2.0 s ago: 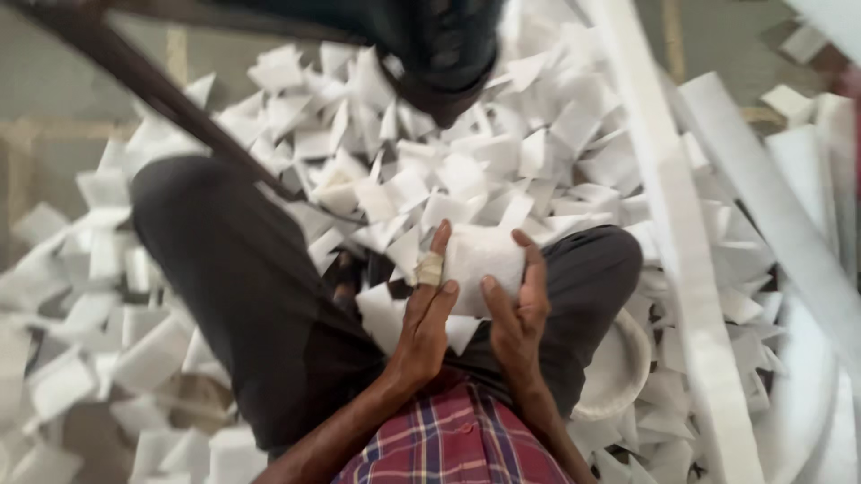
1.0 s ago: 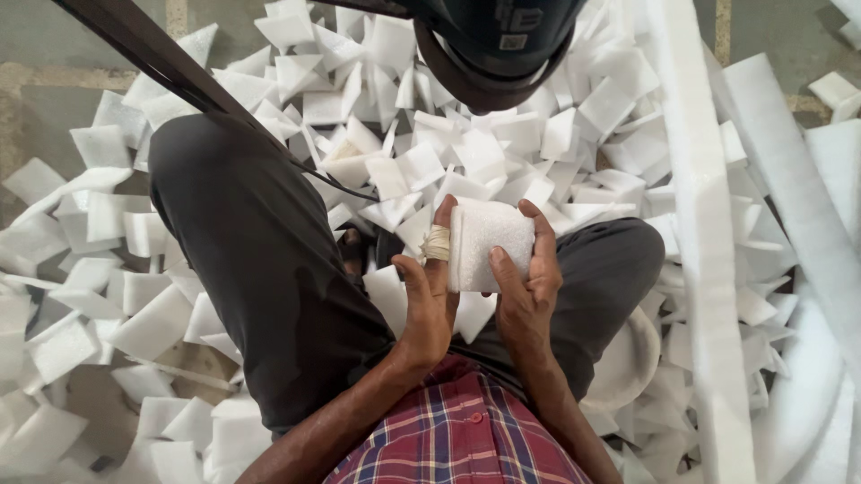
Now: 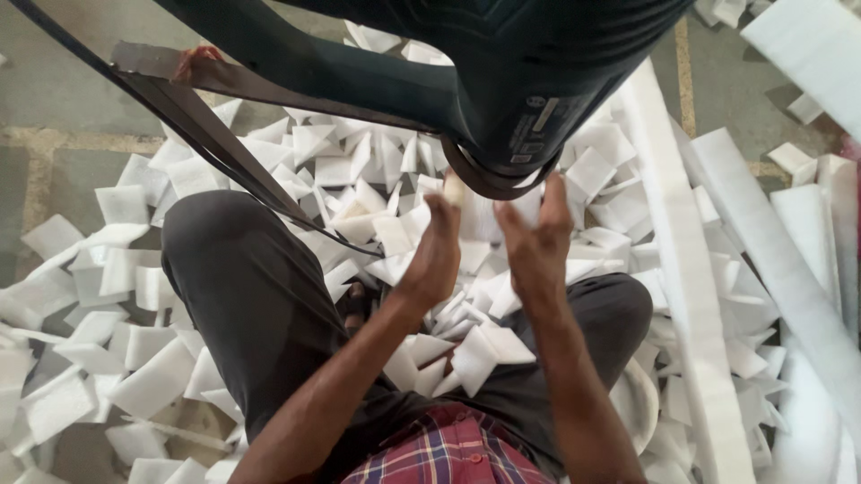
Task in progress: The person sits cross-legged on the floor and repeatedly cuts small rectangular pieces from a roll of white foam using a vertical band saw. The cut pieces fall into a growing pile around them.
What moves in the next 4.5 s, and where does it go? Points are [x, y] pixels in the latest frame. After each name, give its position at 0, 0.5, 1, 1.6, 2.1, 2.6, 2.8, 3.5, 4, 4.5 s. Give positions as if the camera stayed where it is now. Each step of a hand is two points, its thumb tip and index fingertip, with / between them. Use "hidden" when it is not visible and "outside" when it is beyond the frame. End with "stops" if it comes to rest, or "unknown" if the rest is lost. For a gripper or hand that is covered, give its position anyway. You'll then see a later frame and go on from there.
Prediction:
white foam corner piece: [492, 215] [490, 291] [500, 312] [493, 304] [498, 307] [495, 306] [494, 306] [509, 258] [493, 251] [506, 306]
left hand: [435, 200]/[456, 167] [446, 293]/[459, 245] [444, 337]/[472, 263] [458, 314]/[460, 268] [454, 318]/[458, 273] [466, 313]/[463, 275] [466, 317]/[462, 276] [418, 273]/[453, 233] [495, 282]/[458, 217] [512, 349]/[484, 267]
right hand: [499, 194]/[515, 166] [488, 292]/[505, 257] [503, 321]/[523, 278] [507, 344]/[516, 362] [502, 329]/[539, 263] [499, 302]/[515, 269] [496, 301]/[510, 272] [508, 249]/[522, 214] [486, 241]/[498, 213] [504, 298]/[514, 275]

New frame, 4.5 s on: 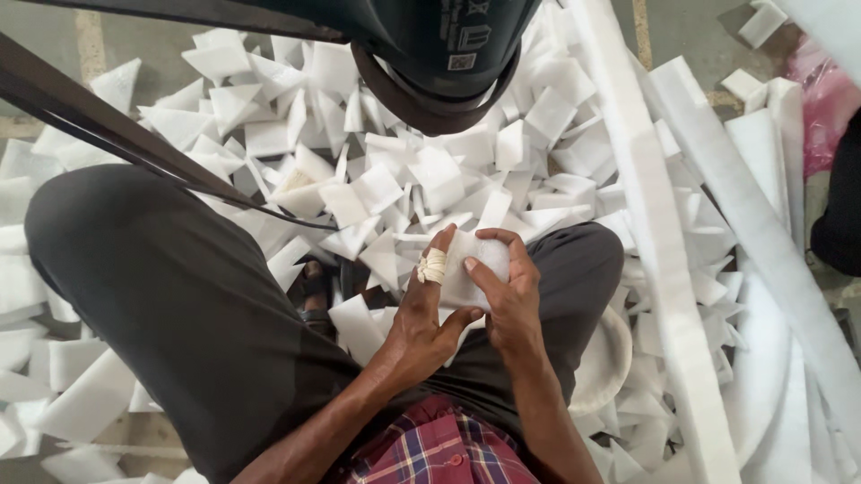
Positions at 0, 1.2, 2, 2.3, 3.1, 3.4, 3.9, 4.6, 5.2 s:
white foam corner piece: [472, 269] [470, 268] [464, 203] [458, 199] [491, 260] [477, 260] [456, 302] [465, 251] [464, 207]
left hand: [482, 313]/[445, 230] [471, 307]/[440, 221] [443, 246]/[412, 173] [441, 237]/[413, 158] [448, 294]/[458, 233] [439, 276]/[437, 236] [423, 263]/[427, 258] [411, 217]/[422, 228] [416, 167]/[421, 182]
right hand: [470, 261]/[477, 235] [497, 270]/[504, 212] [463, 251]/[482, 210] [463, 235]/[478, 194] [511, 267]/[540, 229] [479, 305]/[502, 231] [467, 289]/[471, 261] [480, 213]/[460, 214] [476, 170]/[460, 174]

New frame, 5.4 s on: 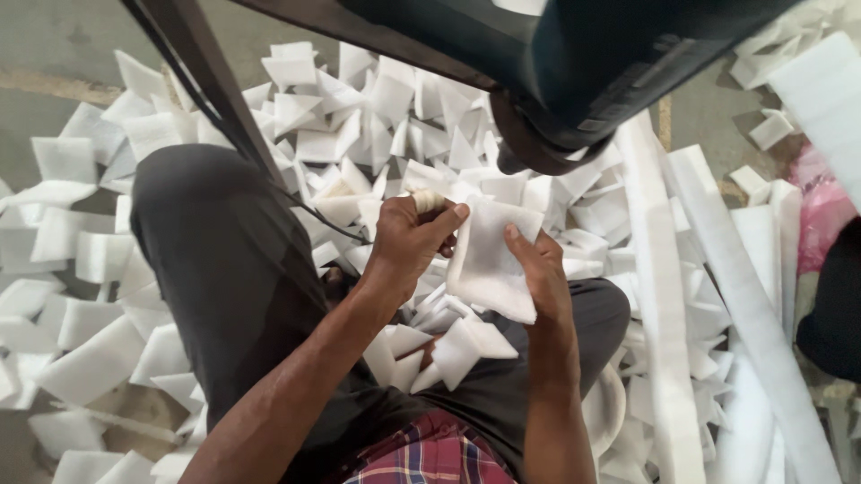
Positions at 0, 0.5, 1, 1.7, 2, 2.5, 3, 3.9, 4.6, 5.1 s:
white foam corner piece: [495, 258] [493, 193] [516, 283] [539, 316] [541, 277] [509, 218] [525, 255] [530, 264] [518, 237] [533, 276]
left hand: [465, 207]/[468, 218] [463, 145]/[474, 138] [509, 230]/[522, 231] [523, 274]/[531, 277] [510, 269]/[519, 249] [479, 216]/[481, 195] [498, 255]/[498, 245] [496, 285]/[490, 266] [475, 204]/[487, 185] [497, 247]/[507, 230]
right hand: [508, 226]/[493, 216] [576, 157]/[556, 122] [595, 273]/[558, 247] [559, 300]/[569, 284] [531, 288]/[535, 276] [505, 225]/[501, 210] [527, 260]/[534, 248] [521, 265]/[556, 259] [519, 230]/[538, 220] [534, 263]/[552, 259]

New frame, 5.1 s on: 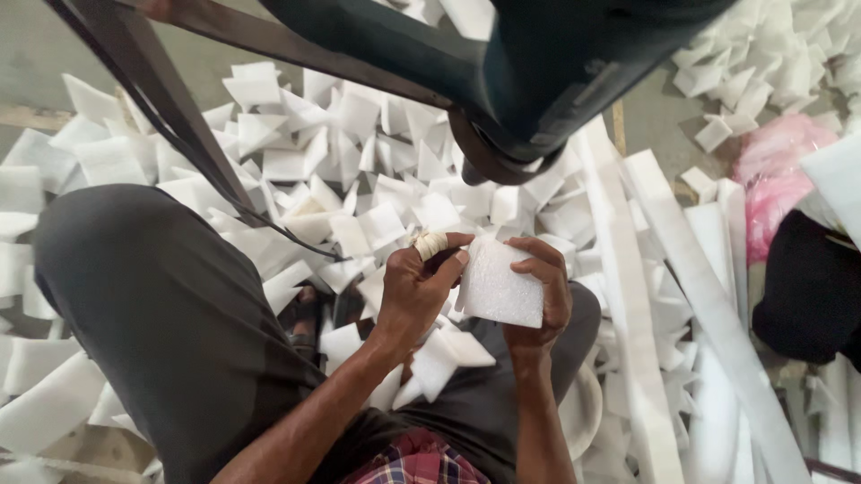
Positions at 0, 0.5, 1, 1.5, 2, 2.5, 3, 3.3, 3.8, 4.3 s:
white foam corner piece: [502, 282] [505, 283] [460, 216] [446, 269] [450, 328] [462, 301] [531, 302] [488, 278] [488, 268] [497, 260]
teal heat gun on metal stand: [565, 67] [565, 67] [565, 67] [565, 67] [565, 67] [565, 67] [565, 67] [565, 67] [565, 67] outside
left hand: [464, 258]/[473, 239] [458, 256]/[469, 242] [410, 211]/[421, 193] [402, 240]/[408, 224] [417, 292]/[420, 281] outside [78, 379]/[85, 319] outside/[25, 328] [250, 308]/[210, 276] [156, 72]/[152, 85]
right hand: [501, 269]/[517, 264] [513, 275]/[526, 257] [488, 220]/[495, 208] [474, 268]/[473, 250] [473, 322]/[467, 299] [484, 297]/[479, 296] [484, 278]/[479, 272] [508, 287]/[505, 284] [505, 276]/[504, 266] [513, 274]/[509, 260]

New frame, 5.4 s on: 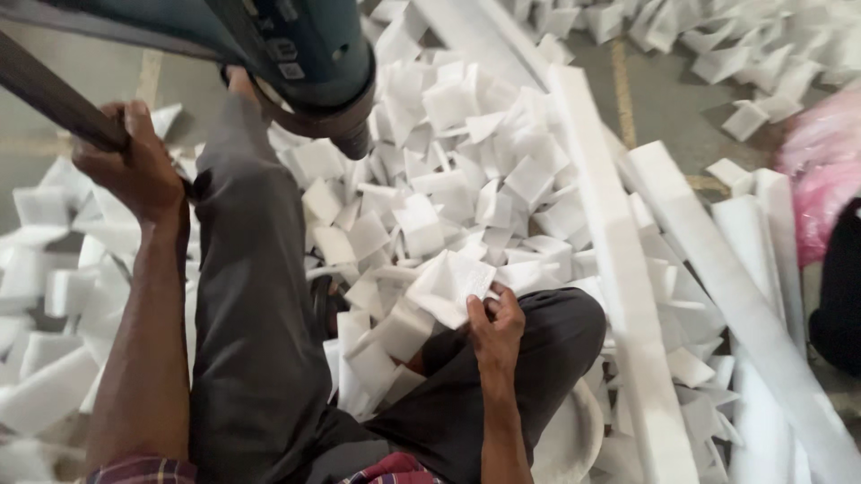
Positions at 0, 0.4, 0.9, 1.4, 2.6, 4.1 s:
white foam corner piece: [452, 286] [418, 277] [430, 294] [403, 302] [424, 291] [451, 266]
teal heat gun on metal stand: [296, 51] [328, 79] [323, 32] stops
left hand: [136, 110]/[148, 126] [151, 112]/[160, 126] [192, 152]/[120, 135] [354, 349]/[365, 255] [387, 311]/[391, 246] [419, 360]/[408, 343]
right hand: [471, 296]/[481, 280] [445, 278]/[462, 242] [449, 297]/[446, 272] [433, 304]/[439, 283] [447, 288]/[449, 265] [504, 298]/[464, 249]

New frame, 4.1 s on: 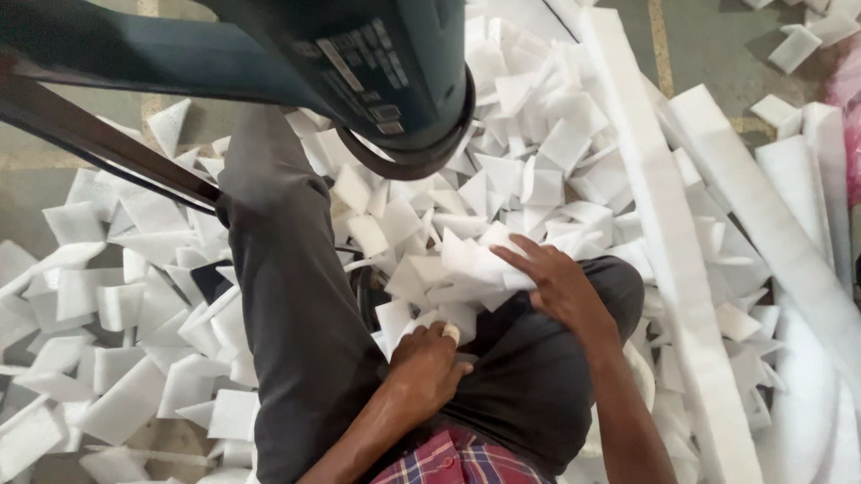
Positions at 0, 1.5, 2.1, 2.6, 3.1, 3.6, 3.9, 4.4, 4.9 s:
white foam corner piece: [487, 263] [506, 193] hidden hidden hidden hidden hidden hidden hidden
folded white foam piece: hidden hidden [455, 204] [454, 258] [511, 283] [459, 284] [515, 274] [465, 323] [502, 340]
triangular white foam piece: hidden hidden hidden [417, 322] [393, 333] [408, 300] [410, 313] [445, 354] [401, 279]
left hand: [465, 368]/[451, 349] [420, 239]/[368, 226] [454, 248]/[404, 218] [425, 347]/[397, 323] [380, 315]/[415, 295] [412, 305]/[418, 271] [406, 322]/[404, 296] [423, 352]/[447, 346] [412, 325]/[416, 311]
right hand: [544, 293]/[500, 247] [498, 188]/[516, 171] [459, 216]/[457, 215] [466, 287]/[462, 278] [516, 318]/[531, 286] [472, 335]/[473, 299] [522, 311]/[523, 289] [500, 324]/[491, 309] [519, 339]/[545, 302]

